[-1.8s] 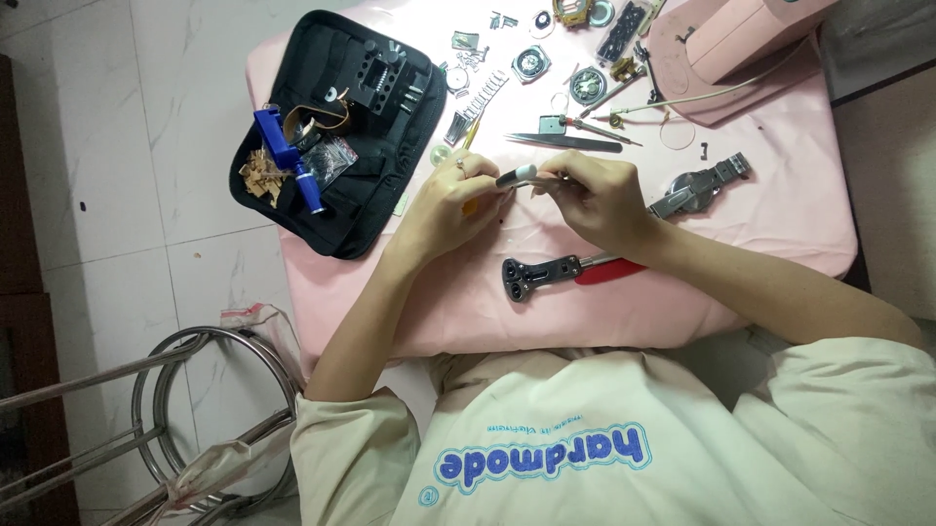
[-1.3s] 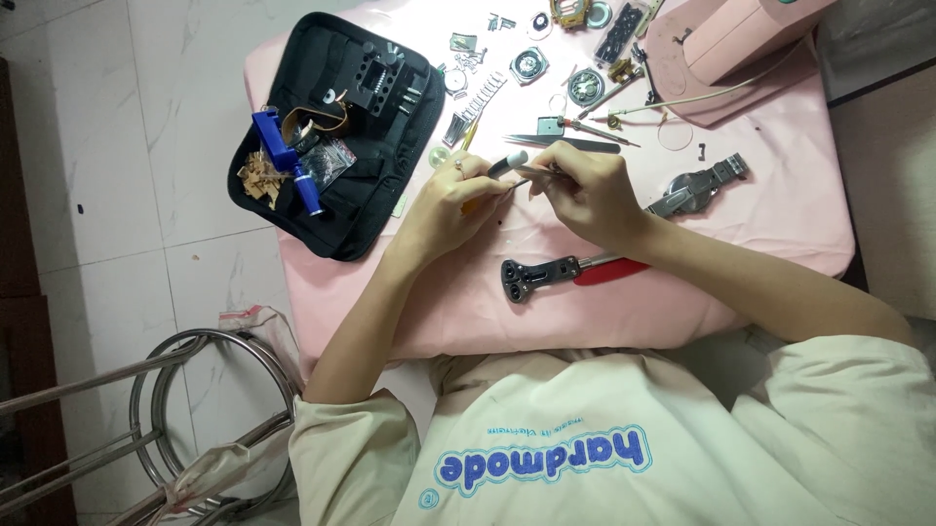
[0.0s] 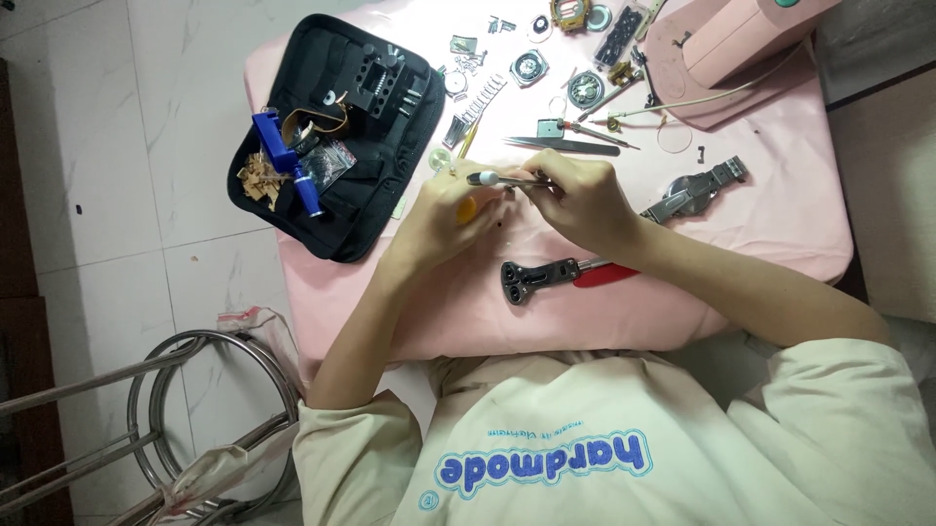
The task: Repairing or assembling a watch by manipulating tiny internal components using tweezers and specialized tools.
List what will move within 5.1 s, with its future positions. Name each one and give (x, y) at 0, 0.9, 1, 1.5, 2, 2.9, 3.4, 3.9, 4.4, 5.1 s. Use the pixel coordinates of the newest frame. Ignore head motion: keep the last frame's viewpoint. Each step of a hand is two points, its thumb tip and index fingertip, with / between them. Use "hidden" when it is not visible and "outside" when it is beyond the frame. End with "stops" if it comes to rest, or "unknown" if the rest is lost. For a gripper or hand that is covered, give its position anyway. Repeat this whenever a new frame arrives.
small watchmaker's hammer with black and white head: (515, 181) (526, 173) (525, 171) (526, 169) (528, 163) (517, 177) (526, 164) (523, 183) (526, 173) (524, 173)
left hand: (503, 204)/(507, 194) (500, 200)/(517, 183) (507, 202)/(523, 184) (499, 200)/(515, 183) (494, 201)/(505, 188) (499, 202)/(508, 190) (497, 201)/(506, 188) (499, 200)/(505, 192) (497, 199)/(505, 190) (512, 200)/(522, 178)
right hand: (516, 173)/(525, 183) (529, 172)/(530, 175) (528, 172)/(531, 174) (523, 172)/(528, 176) (522, 161)/(526, 175) (523, 179)/(529, 176) (529, 166)/(533, 168) (527, 180)/(530, 182) (541, 178)/(530, 184) (548, 179)/(530, 181)

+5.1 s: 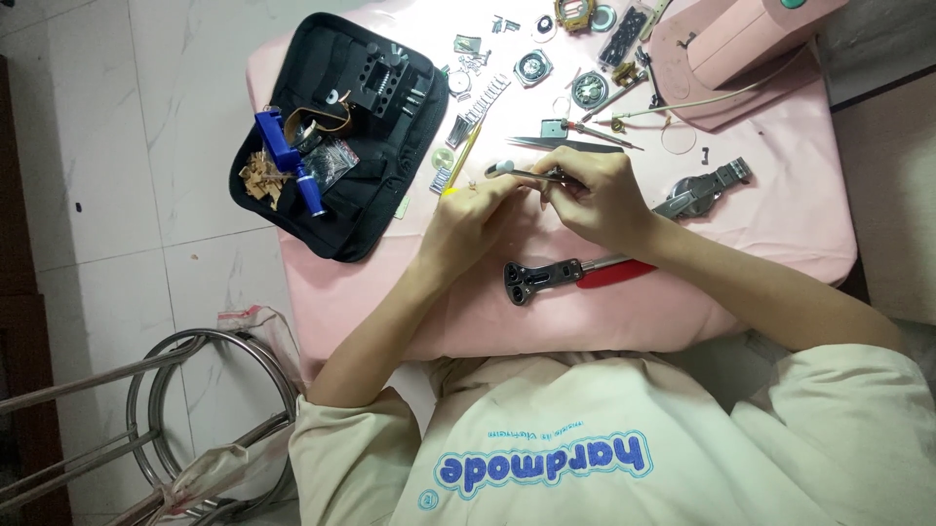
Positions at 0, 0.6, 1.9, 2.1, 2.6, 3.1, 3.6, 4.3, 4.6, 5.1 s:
small watchmaker's hammer with black and white head: (528, 174) (526, 178) (613, 184) (632, 168) (640, 166) (617, 166) (617, 168) (614, 158) (635, 172) (600, 173)
right hand: (552, 180)/(534, 182) (543, 180)/(534, 183) (615, 190)/(601, 191) (639, 177)/(627, 173) (647, 179)/(633, 179) (631, 186)/(613, 184) (619, 188)/(607, 188) (623, 177)/(607, 177) (633, 186)/(624, 176) (619, 190)/(604, 187)

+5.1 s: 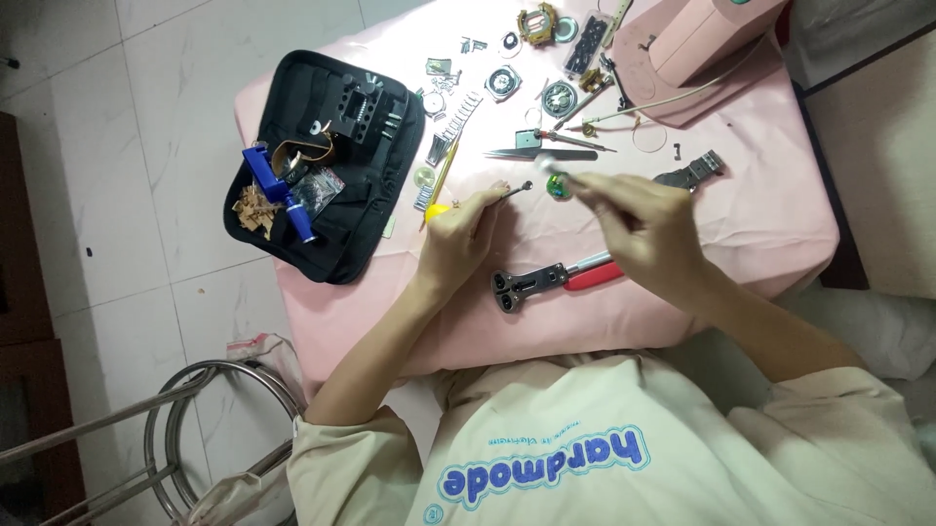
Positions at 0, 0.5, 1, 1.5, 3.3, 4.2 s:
small watchmaker's hammer with black and white head: (567, 178) (550, 199) (555, 195) (551, 199) (502, 186) (500, 188)
left hand: (499, 202)/(508, 200) (499, 200)/(509, 200) (502, 201)/(511, 198) (501, 202)/(507, 199) (493, 196)/(489, 190) (584, 499)/(609, 487)
right hand: (587, 193)/(572, 191) (563, 209)/(553, 206) (570, 204)/(562, 205) (564, 209)/(554, 209) (507, 185)/(502, 179) (501, 194)/(504, 183)

